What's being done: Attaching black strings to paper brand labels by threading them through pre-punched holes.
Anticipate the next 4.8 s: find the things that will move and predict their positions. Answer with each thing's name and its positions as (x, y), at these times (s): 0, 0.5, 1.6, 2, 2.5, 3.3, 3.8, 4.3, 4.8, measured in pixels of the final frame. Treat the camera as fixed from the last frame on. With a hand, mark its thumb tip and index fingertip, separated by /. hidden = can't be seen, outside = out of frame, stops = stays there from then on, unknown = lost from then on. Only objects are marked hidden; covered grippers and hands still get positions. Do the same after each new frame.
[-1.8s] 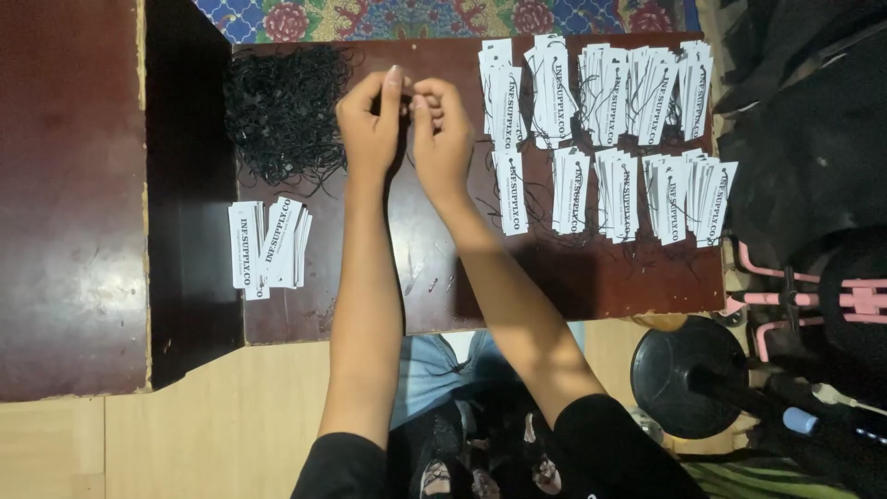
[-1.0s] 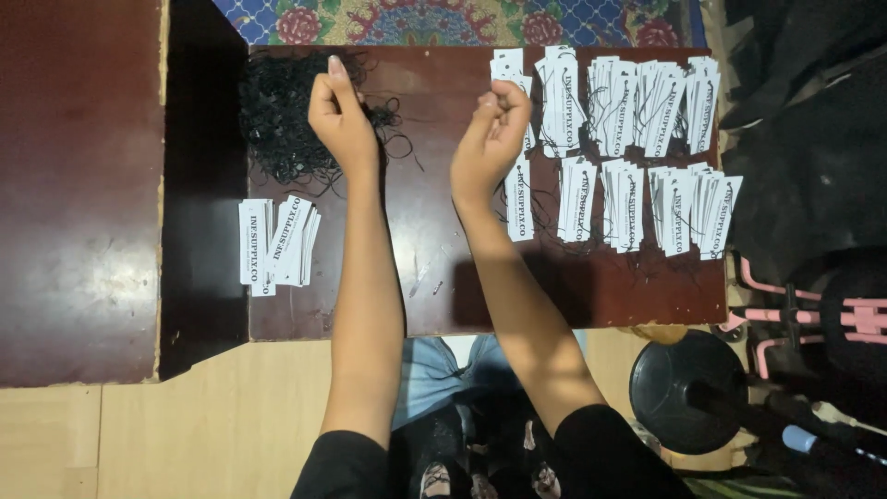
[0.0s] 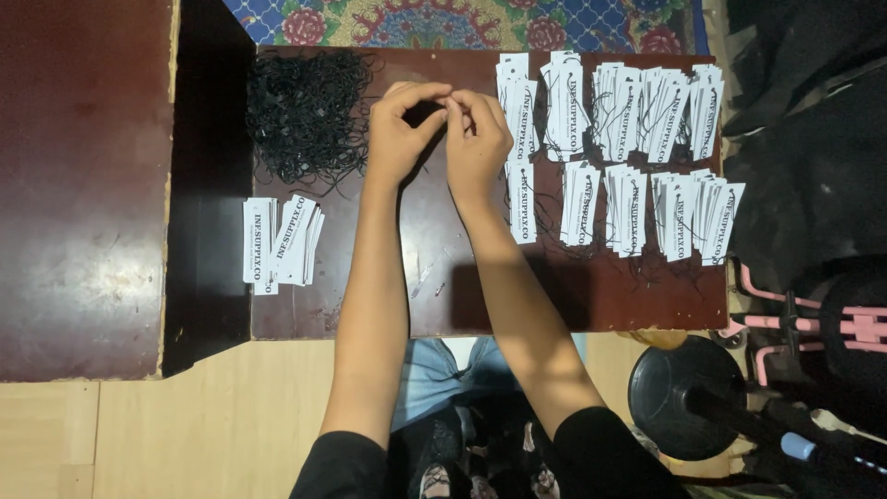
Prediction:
white paper brand label: (291, 231) (291, 231) (290, 232) (290, 208) (333, 140) (440, 96) (443, 102) (442, 107) (446, 125)
thin black string: (449, 100) (449, 95) (413, 89) (416, 90) (422, 87) (421, 79) (424, 82) (421, 83) (434, 100)
left hand: (449, 109)/(450, 89) (449, 99)/(451, 94) (414, 81)/(419, 79) (413, 79)/(421, 79) (420, 83)/(418, 78) (417, 79)/(426, 76) (424, 86)/(434, 77) (412, 79)/(422, 61) (436, 99)/(444, 83)
right hand: (455, 102)/(450, 99) (456, 99)/(449, 94) (292, 230)/(314, 194) (294, 191)/(311, 189) (361, 151)/(352, 101) (445, 109)/(447, 61) (442, 108)/(449, 74) (434, 114)/(448, 80) (440, 106)/(439, 102)

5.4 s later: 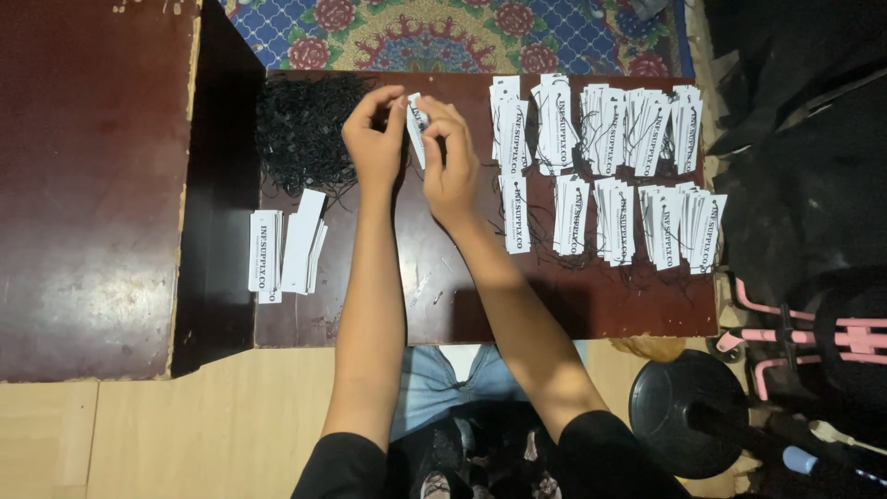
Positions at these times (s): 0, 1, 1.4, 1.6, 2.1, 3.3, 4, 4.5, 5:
white paper brand label: (419, 129) (417, 116) (458, 97) (524, 92) (516, 113) (508, 122) stops
thin black string: (412, 105) (404, 98) (456, 78) (530, 68) hidden hidden hidden hidden hidden
thin black string: hidden hidden hidden hidden hidden (403, 155) (437, 136) (433, 131) (442, 128)
left hand: (399, 99)/(403, 91) (396, 94)/(389, 87) (387, 94)/(399, 90) (391, 94)/(406, 95) (399, 95)/(413, 99) (328, 104)/(363, 105) (412, 105)/(428, 135) (361, 97)/(389, 129) (354, 98)/(380, 122)
right hand: (433, 135)/(422, 139) (424, 139)/(427, 131) (451, 118)/(464, 105) (514, 109)/(523, 104) (498, 130)/(515, 130) (410, 167)/(419, 161) (459, 121)/(453, 114) (503, 110)/(496, 102) (522, 111)/(525, 103)

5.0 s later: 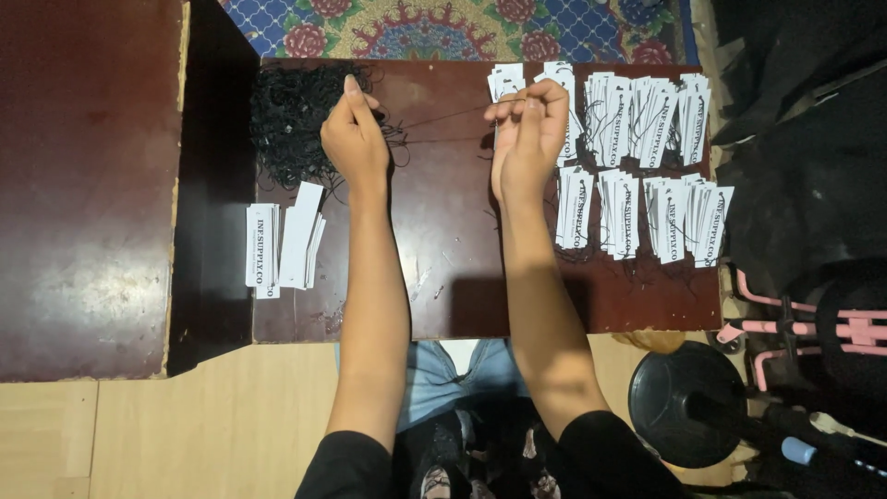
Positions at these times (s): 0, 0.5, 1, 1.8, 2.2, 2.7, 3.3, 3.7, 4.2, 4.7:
white paper brand label: (302, 222) (302, 222) (302, 222) (302, 222) (302, 222) (302, 222) (302, 222) (302, 222) (302, 222) (294, 248)
thin black string: (443, 119) (439, 111) (467, 130) (459, 136) (440, 121) (445, 119) (452, 129) (412, 152) (418, 102) (432, 108)
left hand: (352, 88)/(379, 112) (369, 86)/(376, 99) (322, 86)/(312, 79) (358, 82)/(343, 71) (422, 96)/(432, 88) (443, 102)/(442, 130) (440, 102)/(411, 135) (374, 81)/(385, 113) (415, 90)/(418, 91) (422, 93)/(435, 98)
right hand: (526, 101)/(530, 93) (506, 102)/(512, 92) (492, 109)/(494, 105) (474, 117)/(484, 105) (453, 130)/(447, 117) (448, 125)/(441, 120) (470, 123)/(465, 116) (481, 118)/(477, 109) (401, 152)/(395, 152) (319, 223)/(299, 237)

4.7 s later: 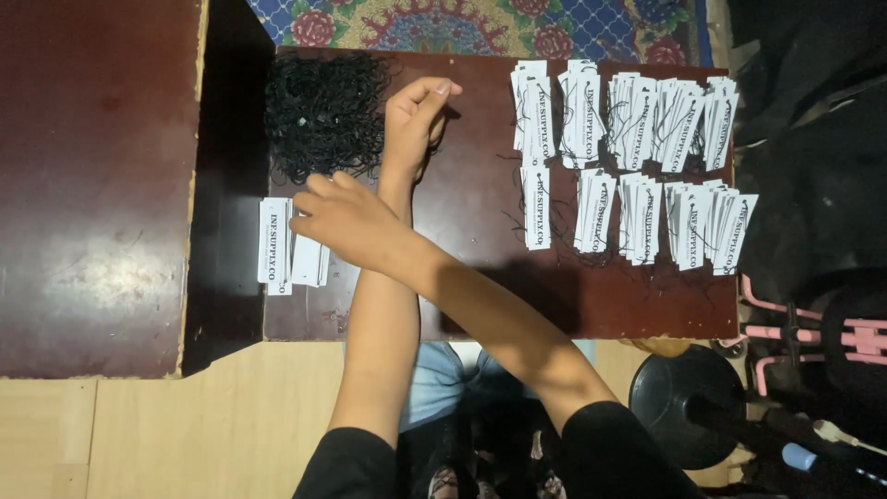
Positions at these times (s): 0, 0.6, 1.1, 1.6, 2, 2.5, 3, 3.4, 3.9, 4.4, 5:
white paper brand label: (308, 241) (305, 232) (479, 128) (472, 127) (473, 128) (474, 130) (462, 117) (465, 138) (465, 133) (459, 134) (430, 107)
thin black string: (455, 103) (455, 98) (455, 104) (452, 107) (451, 109) (459, 109) (460, 111) (466, 117) (470, 121) (464, 115) (421, 117)
left hand: (445, 86)/(457, 92) (450, 87)/(458, 83) (452, 95)/(452, 107) (458, 107)/(464, 115) (456, 106)/(460, 116) (458, 103)/(460, 119) (459, 105)/(456, 124) (460, 113)/(459, 129) (470, 110)/(463, 132) (447, 94)/(447, 111) (399, 71)/(410, 84)
right hand: (334, 217)/(314, 231) (306, 208)/(290, 208) (485, 125)/(478, 102) (466, 123)/(470, 99) (466, 122)/(468, 98) (469, 119)/(467, 100) (472, 119)/(464, 106) (475, 119)/(466, 114) (481, 125)/(478, 128) (488, 137)/(481, 134) (449, 166)/(442, 169)

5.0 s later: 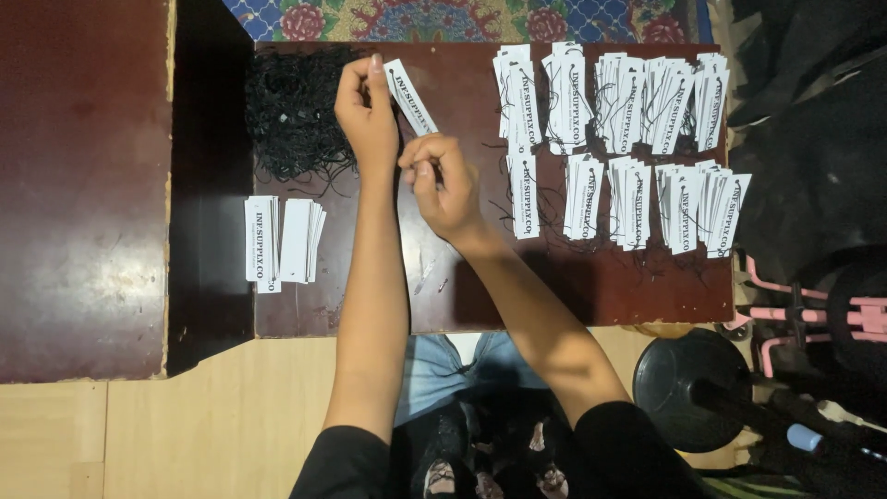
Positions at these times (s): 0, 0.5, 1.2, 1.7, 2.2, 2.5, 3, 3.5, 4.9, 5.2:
white paper brand label: (409, 100) (424, 103) (519, 172) (530, 191) stops
thin black string: (396, 111) (413, 88) (518, 150) (536, 171) hidden hidden hidden hidden hidden hidden
thin black string: hidden hidden hidden hidden hidden hidden (392, 129) (394, 138) (442, 109) (441, 106)
left hand: (373, 64)/(385, 78) (390, 68)/(402, 84) (398, 61)/(408, 74) (409, 68)/(414, 81) (381, 66)/(398, 85) (328, 69)/(366, 87) (335, 70)/(373, 87) (339, 70)/(377, 87) (410, 79)/(391, 121) (367, 67)/(380, 95)
right hand: (425, 161)/(419, 163) (427, 137)/(437, 120) (514, 197)/(522, 184) (519, 221)/(535, 214) (436, 183)/(433, 154) (383, 146)/(376, 122) (401, 143)/(395, 117) (394, 147)/(406, 142) (490, 101)/(490, 81) (506, 102)/(508, 87)

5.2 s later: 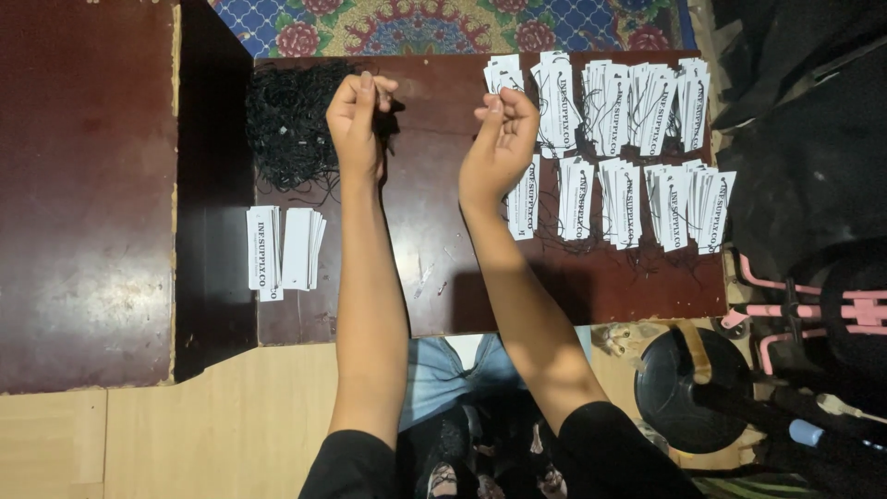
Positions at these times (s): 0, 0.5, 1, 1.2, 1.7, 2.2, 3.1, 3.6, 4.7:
white paper brand label: (298, 248) (298, 248) (298, 248) (298, 248) (298, 248) (298, 248) (298, 248) (296, 251) (440, 109)
thin black string: (438, 114) (454, 117) (458, 140) (447, 138) (447, 122) (456, 109) (443, 117) (445, 128) (414, 95)
left hand: (366, 78)/(379, 104) (347, 77)/(361, 101) (359, 75)/(362, 73) (362, 80)/(364, 76) (414, 95)/(425, 82) (457, 112)/(460, 104) (438, 96)/(442, 98) (439, 100)/(443, 104) (431, 95)/(426, 97)
right hand: (500, 108)/(502, 94) (516, 102)/(518, 95) (487, 99)/(484, 92) (468, 99)/(470, 89) (463, 104)/(455, 95) (466, 108)/(459, 102) (297, 225)/(308, 199) (300, 243)/(294, 201) (446, 117)/(435, 103)

